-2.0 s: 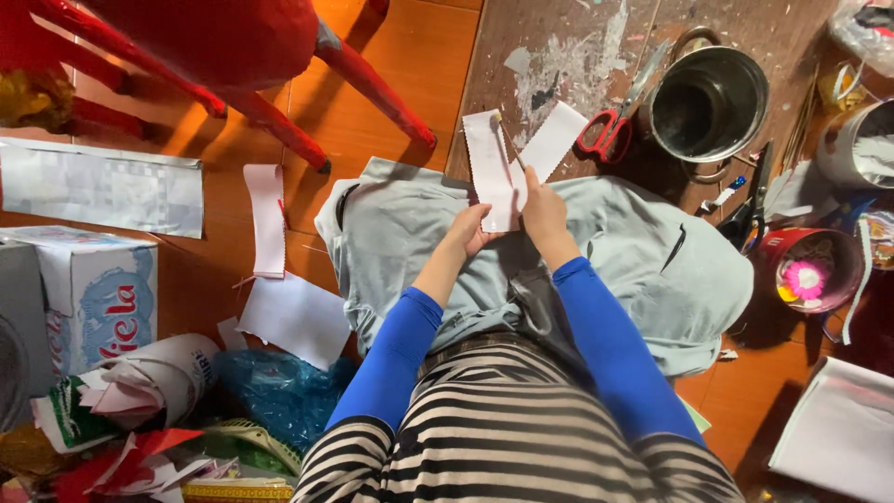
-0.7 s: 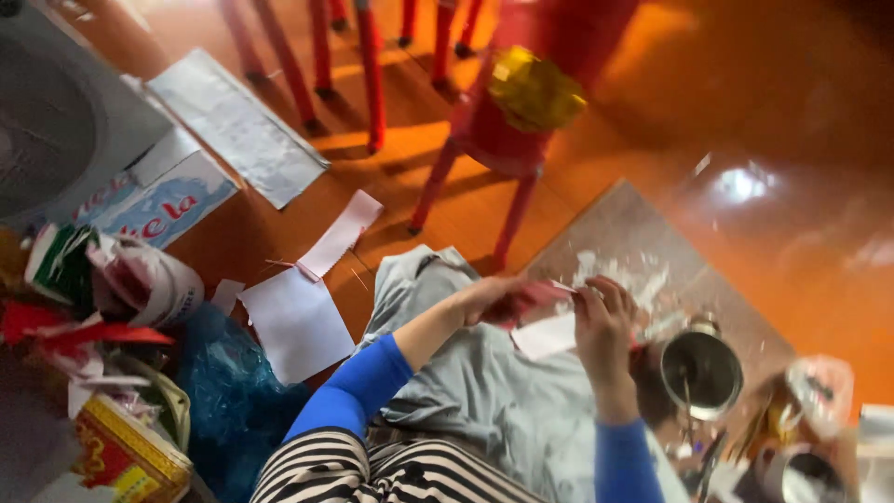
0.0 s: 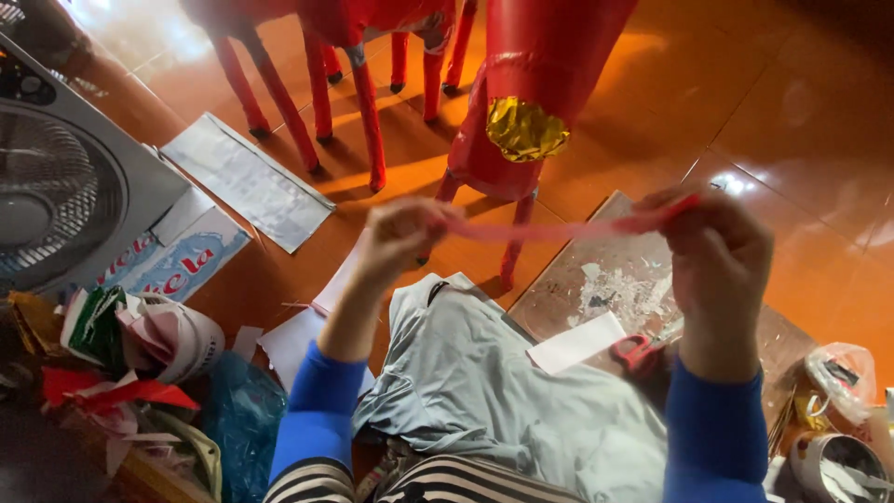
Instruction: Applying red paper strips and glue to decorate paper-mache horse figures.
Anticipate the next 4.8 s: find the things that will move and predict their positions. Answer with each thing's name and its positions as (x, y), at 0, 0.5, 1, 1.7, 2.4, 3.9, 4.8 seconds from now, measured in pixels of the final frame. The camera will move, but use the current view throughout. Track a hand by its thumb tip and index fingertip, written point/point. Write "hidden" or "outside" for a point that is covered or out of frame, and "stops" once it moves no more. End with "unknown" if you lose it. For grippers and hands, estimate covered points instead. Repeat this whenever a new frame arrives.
red paper strip with white back: (559, 231) (563, 57) (561, 70) (542, 78) (522, 86) (506, 72) (466, 77)
left hand: (445, 234)/(447, 223) (427, 12)/(452, 25) (458, 38)/(486, 58) (477, 34)/(504, 43) (511, 62)/(513, 50) outside/(514, 13) (414, 127)/(454, 137)
right hand: (677, 224)/(668, 215) (682, 105)/(667, 102) (640, 120)/(616, 110) (602, 111)/(569, 97) (573, 108)/(552, 93) (629, 64)/(558, 47) (610, 243)/(578, 214)

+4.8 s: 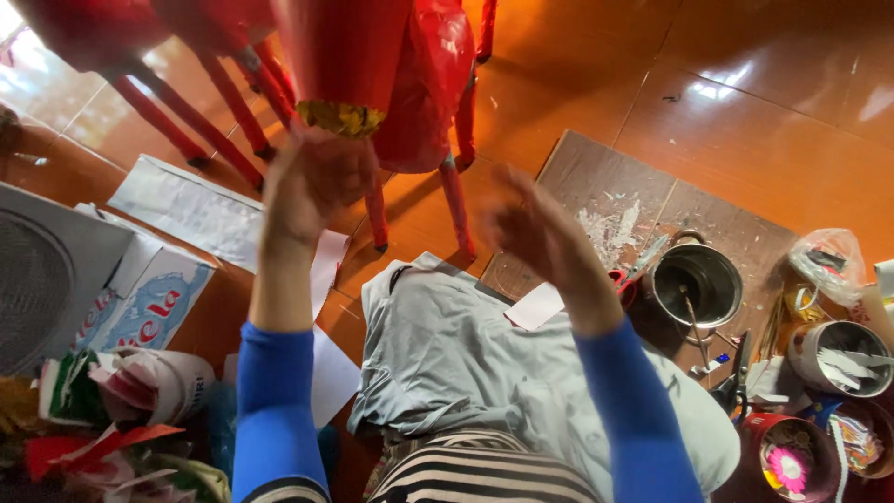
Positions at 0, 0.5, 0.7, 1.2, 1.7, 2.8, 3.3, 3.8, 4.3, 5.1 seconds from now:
red paper strip with white back: (345, 63) (315, 72) hidden hidden hidden hidden hidden hidden hidden hidden
red paper-mache horse: (412, 84) (394, 89) (392, 78) (483, 80) (560, 170) (553, 171) (684, 85) (596, 118) (583, 139) (583, 139)
left hand: (307, 129)/(356, 127) (460, 195)/(433, 180) (450, 192)/(435, 195) (445, 207)/(448, 182) (468, 215)/(466, 198) (460, 248)/(455, 231) (484, 180)/(470, 159) (491, 160)/(480, 129) (361, 256)/(373, 259) (289, 314)/(284, 313)
right hand: (533, 195)/(500, 172) (638, 369)/(618, 354) (608, 356)/(590, 345) (577, 245)/(628, 206) (558, 260)/(563, 256) (552, 274)/(558, 270) (555, 271)/(562, 253) (574, 220)/(565, 219) (512, 300)/(475, 305) (507, 324)/(481, 333)

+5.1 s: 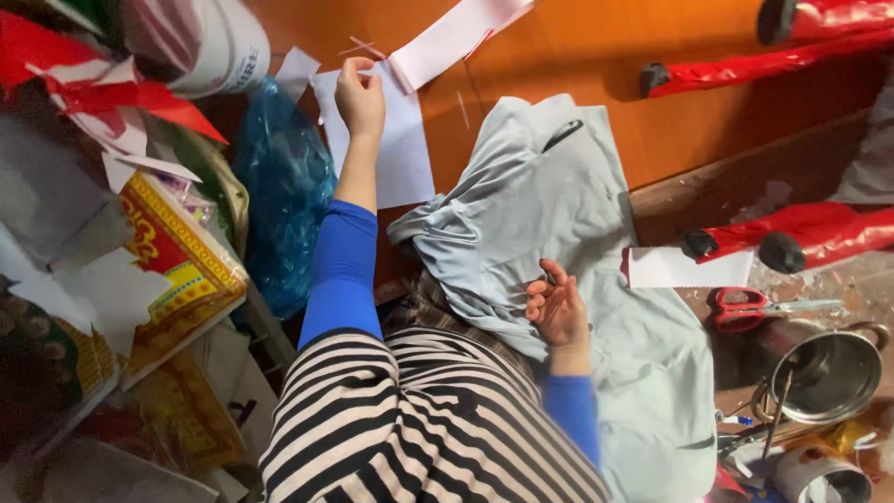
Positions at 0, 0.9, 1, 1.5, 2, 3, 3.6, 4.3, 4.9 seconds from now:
short white-backed paper strip: (687, 267) (687, 267) (687, 267) (687, 267) (687, 267) (699, 311) (666, 226) (438, 146) (429, 210)
long red paper strip with white back: (458, 36) (458, 36) (458, 36) (458, 36) (458, 36) (458, 36) (458, 36) (458, 36) outside
left hand: (376, 74)/(371, 68) (394, 85)/(393, 81) (387, 88)/(386, 83) (520, 105)/(524, 103) (579, 218)/(586, 213) (590, 212)/(595, 211) (621, 220)/(638, 203) (410, 133)/(398, 130) (428, 47)/(394, 28)
right hand: (575, 277)/(544, 262) (568, 287)/(538, 271) (565, 289)/(536, 272) (543, 281)/(515, 262) (624, 338)/(622, 339) (599, 284)/(615, 281) (588, 247)/(603, 231) (580, 238)/(582, 227) (580, 239)/(580, 228)

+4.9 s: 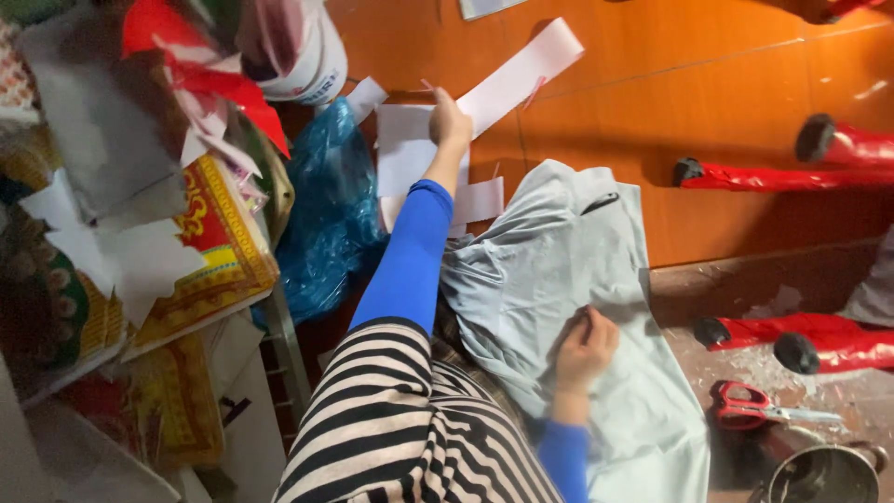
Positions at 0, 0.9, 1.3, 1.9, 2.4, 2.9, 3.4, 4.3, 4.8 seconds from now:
long red paper strip with white back: (517, 77) (598, 382) (560, 352) (553, 382) (566, 375) (607, 388) (591, 418) (636, 469) (569, 385)
red-handled scissors: (764, 409) (764, 409) (764, 409) (739, 464) outside outside outside outside outside
left hand: (469, 112)/(441, 91) (572, 372)/(585, 359) (596, 309)/(605, 311) (594, 350)/(605, 337) (601, 350)/(618, 332) (625, 385)/(654, 357) (579, 408)/(630, 412) (574, 373)/(580, 361) (598, 365)/(604, 381)
right hand: (587, 319)/(589, 309) (610, 387)/(606, 374) (561, 373)/(561, 355) (690, 430)/(722, 453) (626, 477)/(645, 460) outside/(559, 487) outside/(578, 495) outside (496, 441)/(510, 424)

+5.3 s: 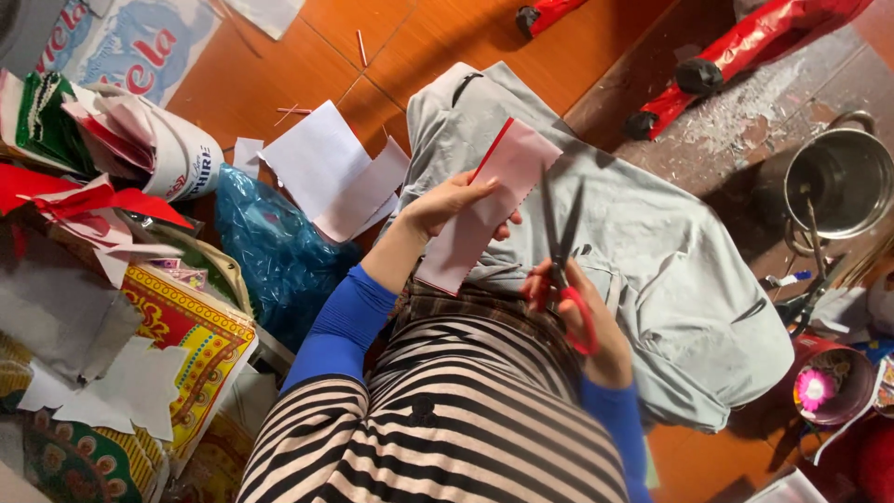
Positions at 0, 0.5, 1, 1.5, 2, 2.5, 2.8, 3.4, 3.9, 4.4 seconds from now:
long red paper strip with white back: (489, 204) (476, 210) (481, 226) (356, 178) (346, 173) (370, 162) (484, 186) (607, 208) (591, 198) (654, 185)
red paper strip: hidden hidden hidden hidden hidden hidden hidden (379, 165) (376, 188) (378, 210)
red-handled scissors: (559, 277) (566, 284) (555, 266) (668, 249) (727, 185) (740, 208) stops
left hand: (495, 179)/(515, 186) (482, 191)/(500, 198) (486, 221)/(497, 231) (368, 158)/(368, 144) (354, 158)/(354, 150) (379, 164)/(379, 142) (481, 206)/(493, 168) (369, 138)/(387, 136) (365, 162)/(358, 136) (625, 209)/(658, 185)
right hand: (554, 310)/(533, 274) (577, 308)/(542, 279) (580, 281)/(547, 267) (667, 249)/(681, 227) (723, 197)/(735, 184) (627, 175)/(622, 177) (498, 209)/(503, 193) (631, 192)/(639, 173) (613, 198)/(622, 186) (684, 184)/(695, 163)

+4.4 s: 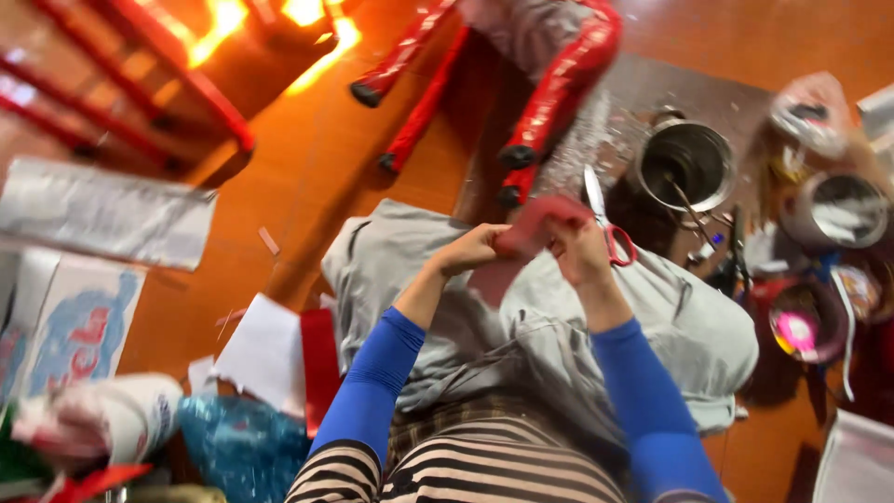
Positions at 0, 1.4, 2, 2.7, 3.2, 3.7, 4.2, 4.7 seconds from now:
wooden glue stick: (691, 210) (652, 219) (565, 220) (557, 275) (545, 285) (583, 221) (585, 219) (702, 180)
long red paper strip with white back: (528, 235) (547, 243) (543, 241) (553, 229) (553, 227) (548, 232) (545, 236) (539, 244)
left hand: (517, 264)/(530, 234) (533, 260)/(535, 260) (524, 262)/(528, 261) (529, 249)/(540, 256) (530, 243)/(549, 252) (523, 253)/(541, 260) (521, 256)/(536, 262) (518, 260)/(528, 264)
right hand: (549, 223)/(547, 205) (654, 254)/(643, 248) (587, 263)/(579, 241) (574, 330)/(570, 307) (556, 349)/(558, 320) (589, 264)/(587, 244) (588, 273)/(589, 245) (681, 225)/(693, 204)

